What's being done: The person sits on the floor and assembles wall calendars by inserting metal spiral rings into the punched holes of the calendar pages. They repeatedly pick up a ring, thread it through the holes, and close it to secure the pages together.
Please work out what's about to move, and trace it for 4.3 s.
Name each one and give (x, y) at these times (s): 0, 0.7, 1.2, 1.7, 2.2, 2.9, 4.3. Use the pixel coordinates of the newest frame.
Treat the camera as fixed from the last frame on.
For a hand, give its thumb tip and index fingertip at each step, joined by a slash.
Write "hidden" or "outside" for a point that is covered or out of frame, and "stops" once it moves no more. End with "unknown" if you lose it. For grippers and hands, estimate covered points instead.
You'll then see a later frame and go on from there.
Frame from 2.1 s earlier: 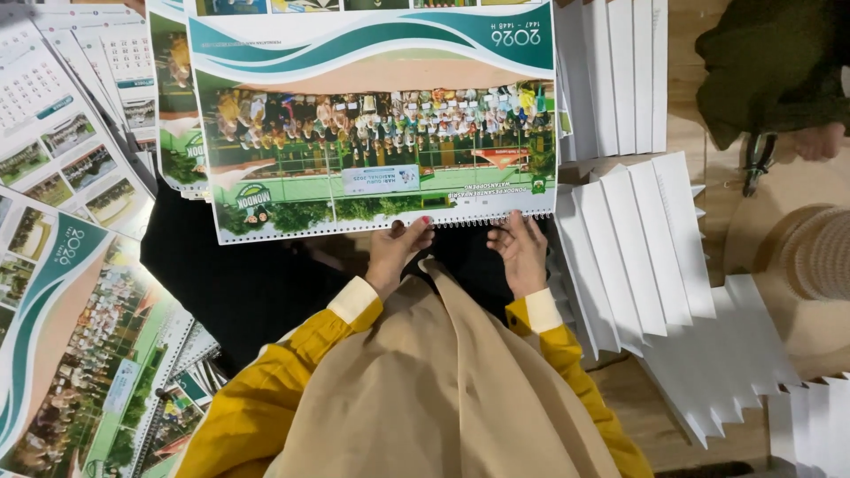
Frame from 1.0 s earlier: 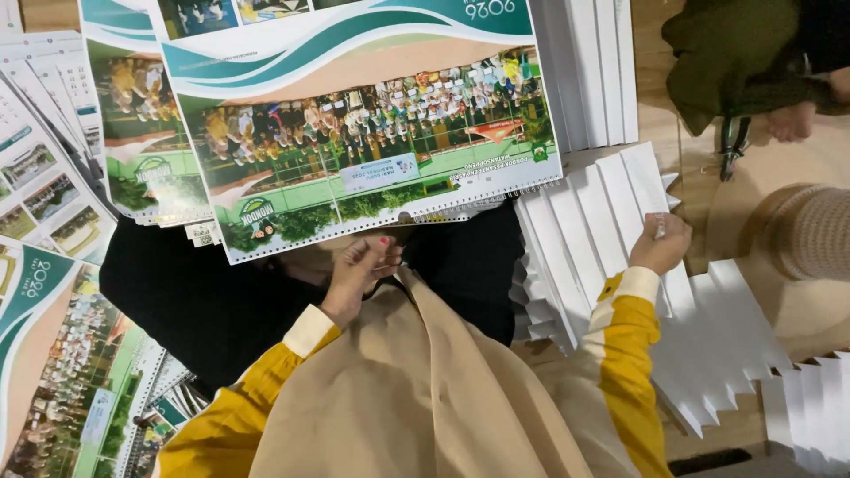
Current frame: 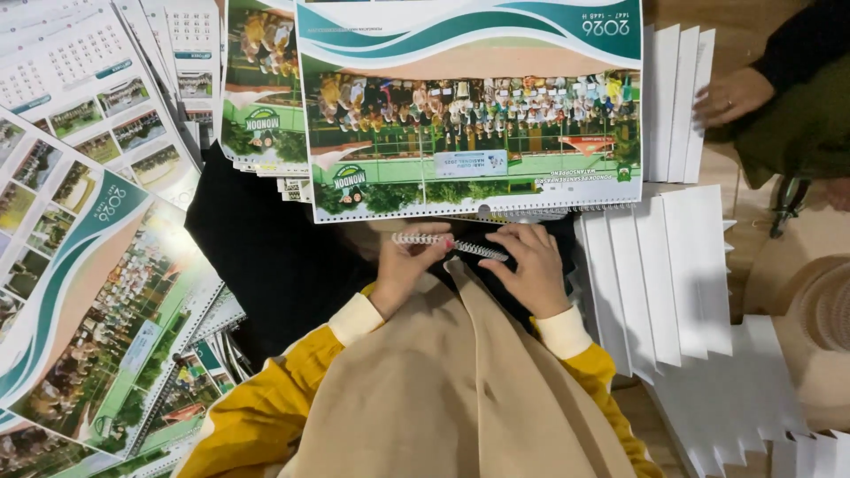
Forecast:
white metal spiral binding: (567, 208) (567, 208) (560, 210) (548, 204) (546, 202) (557, 204) (564, 209)
white metal spiral binding: (449, 244) (460, 245) (399, 217) stops
left hand: (449, 244)/(444, 223) (425, 239)/(428, 241) (363, 210)/(362, 223) (358, 206)/(357, 220) (358, 205)/(356, 220) (362, 210)/(357, 212) (349, 210)/(344, 218)
right hand: (482, 260)/(489, 237) (466, 244)/(455, 240) (434, 212)/(432, 220) (430, 205)/(435, 222) (434, 203)/(439, 220) (444, 206)/(449, 216) (459, 210)/(460, 214)

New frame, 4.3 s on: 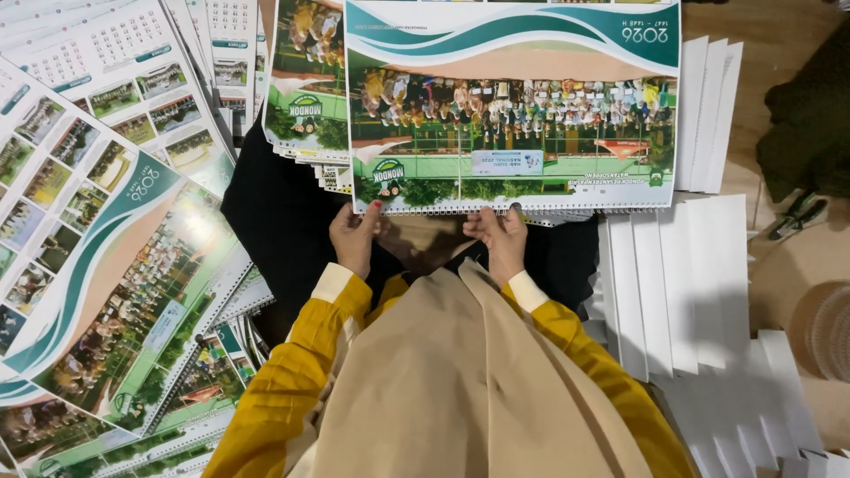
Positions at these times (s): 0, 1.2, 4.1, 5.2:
2026 wall calendar with green photo cover: (513, 101) (496, 62) (159, 210) (159, 210)
2026 wall calendar with green photo cover: hidden hidden (560, 62) (505, 76)
white metal spiral binding: (598, 211) (570, 232) hidden hidden
white metal spiral binding: (432, 212) (403, 224) hidden hidden
left hand: (380, 203)/(374, 211) (452, 199)/(464, 211) outside (495, 199)/(507, 188)
right hand: (486, 209)/(487, 212) (627, 231)/(626, 226) unknown

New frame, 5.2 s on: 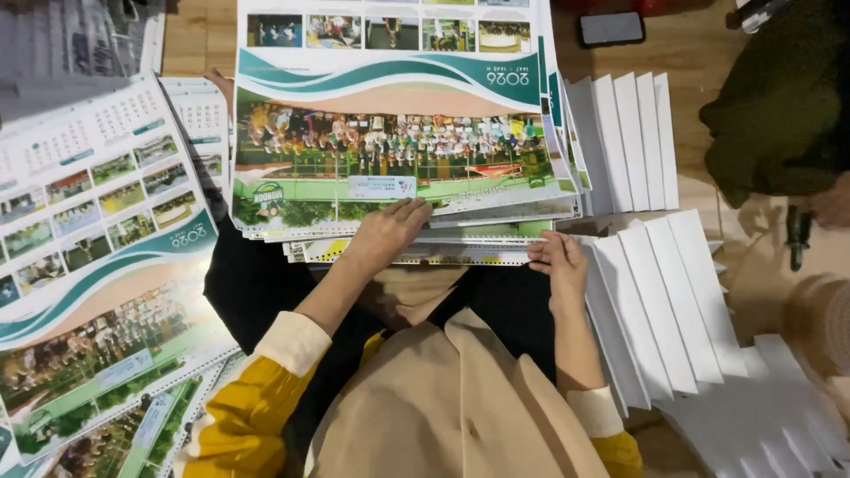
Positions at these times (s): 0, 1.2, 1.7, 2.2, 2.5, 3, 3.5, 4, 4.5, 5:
2026 wall calendar with green photo cover: (392, 106) (406, 148) (385, 136) (418, 147) (408, 136) (413, 140) (414, 131) (410, 128) (421, 124) (414, 120)
left hand: (420, 219)/(428, 209) (468, 259)/(467, 213) (464, 128)/(480, 109) (470, 214)/(485, 196) (449, 157)/(494, 135) (476, 223)/(472, 205) (476, 215)/(483, 185) (479, 216)/(480, 192) (364, 34)/(387, 34) (474, 218)/(479, 206)
right hand: (554, 235)/(543, 234) (525, 241)/(593, 230) (562, 241)/(562, 241) (594, 219)/(578, 217) (579, 216)/(580, 204) (580, 203)/(580, 198) (557, 192)/(554, 183) (524, 200)/(541, 188) (517, 200)/(516, 206) (508, 211)/(510, 224)

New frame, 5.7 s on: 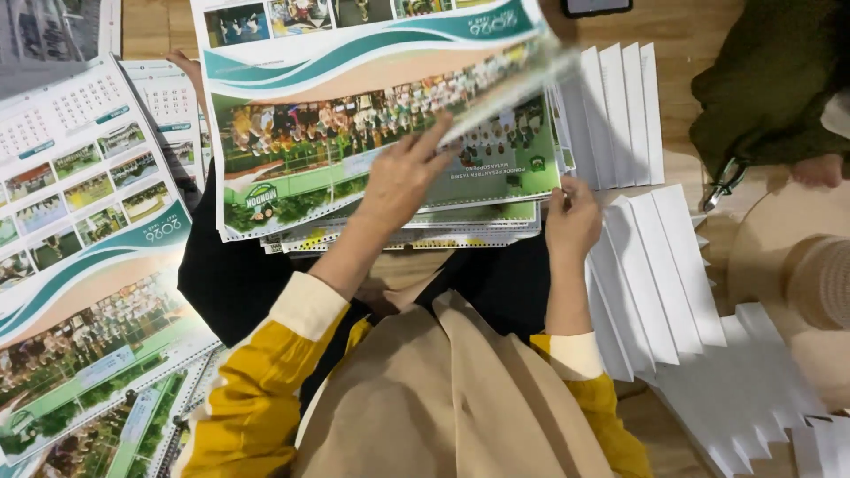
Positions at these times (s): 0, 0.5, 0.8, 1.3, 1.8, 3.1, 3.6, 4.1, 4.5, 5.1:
2026 wall calendar with green photo cover: (379, 104) (357, 87) (329, 76) (392, 178) (351, 128) (412, 81) (416, 48) (422, 35) (408, 46) outside
left hand: (431, 147)/(459, 137) (370, 82)/(380, 83) (365, 92)/(352, 59) (417, 334)/(379, 235) (373, 281)/(346, 212) (214, 231)/(183, 257) (233, 193)/(205, 168) (259, 169)/(250, 158) (241, 131)/(242, 147) (256, 116)/(219, 125)
right hand: (556, 192)/(562, 185) (552, 170)/(540, 162) (551, 186)/(534, 176) (556, 220)/(549, 212) (549, 193)/(549, 184) (594, 125)/(589, 119) (585, 135)/(578, 129) (565, 141)/(578, 131) (556, 113)/(574, 96) (613, 41)/(621, 5)

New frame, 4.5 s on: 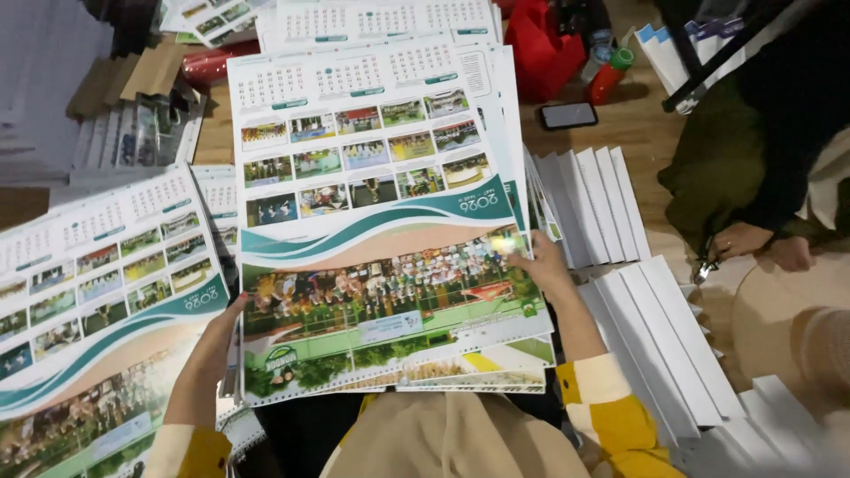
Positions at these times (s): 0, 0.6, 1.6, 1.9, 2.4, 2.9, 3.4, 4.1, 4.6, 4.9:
2026 wall calendar with green photo cover: (379, 223) (374, 197) (375, 141) (396, 200) (391, 259) (388, 271) (388, 265) (377, 261) stops
bunch of white folded cardboard stands: (657, 345) (657, 345) (657, 345) (657, 345) (657, 345) (657, 345) (657, 345) (657, 345) (642, 389) (812, 444)
left hand: (240, 301)/(242, 306) (249, 300)/(218, 311) (229, 247)/(194, 230) (229, 248)/(193, 238) (290, 377)/(254, 359) (279, 417)/(264, 389) (289, 395)/(275, 373) (271, 378)/(246, 377) (398, 405)/(403, 389) (407, 409)/(414, 390)
right hand: (514, 258)/(529, 241) (529, 240)/(531, 213) (525, 216)/(557, 186) (548, 235)/(572, 214) (548, 322)/(556, 307) (549, 340)/(557, 329) (568, 344)/(570, 323) (620, 354)/(625, 347) (627, 395)/(630, 393) outside

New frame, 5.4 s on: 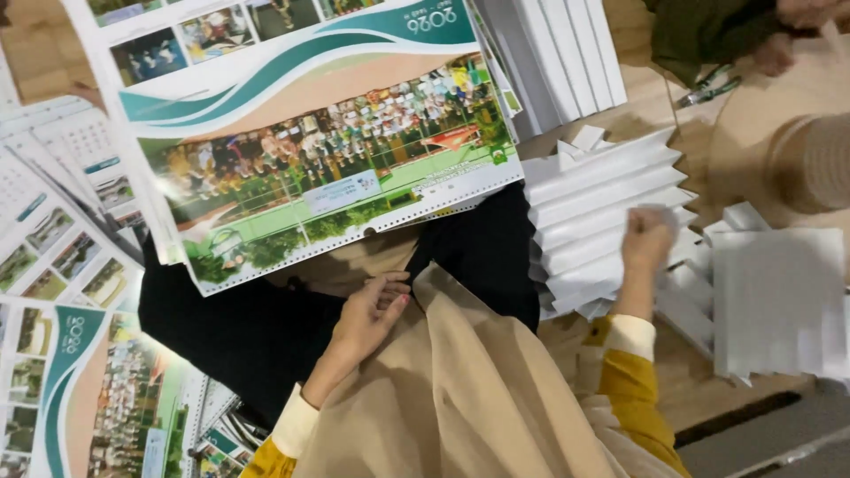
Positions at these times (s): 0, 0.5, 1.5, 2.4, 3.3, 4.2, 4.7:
2026 wall calendar with green photo cover: (312, 119) (312, 119) (312, 119) (312, 119) (312, 119) (321, 93) (323, 96)
white metal spiral binding: hidden hidden (425, 263) (462, 214) (426, 236) (466, 205) (466, 204)
left hand: (406, 297)/(407, 277) (423, 317)/(424, 294) (436, 243)/(434, 220) (415, 241)/(414, 231) (430, 241)/(427, 229) (436, 209)/(443, 219) (426, 208)/(435, 222)
right hand: (636, 212)/(635, 211) (566, 176)/(577, 179) (494, 268)/(480, 227) (537, 190)/(535, 178) (466, 237)/(460, 270) (512, 187)/(509, 194) (511, 181)/(509, 195)

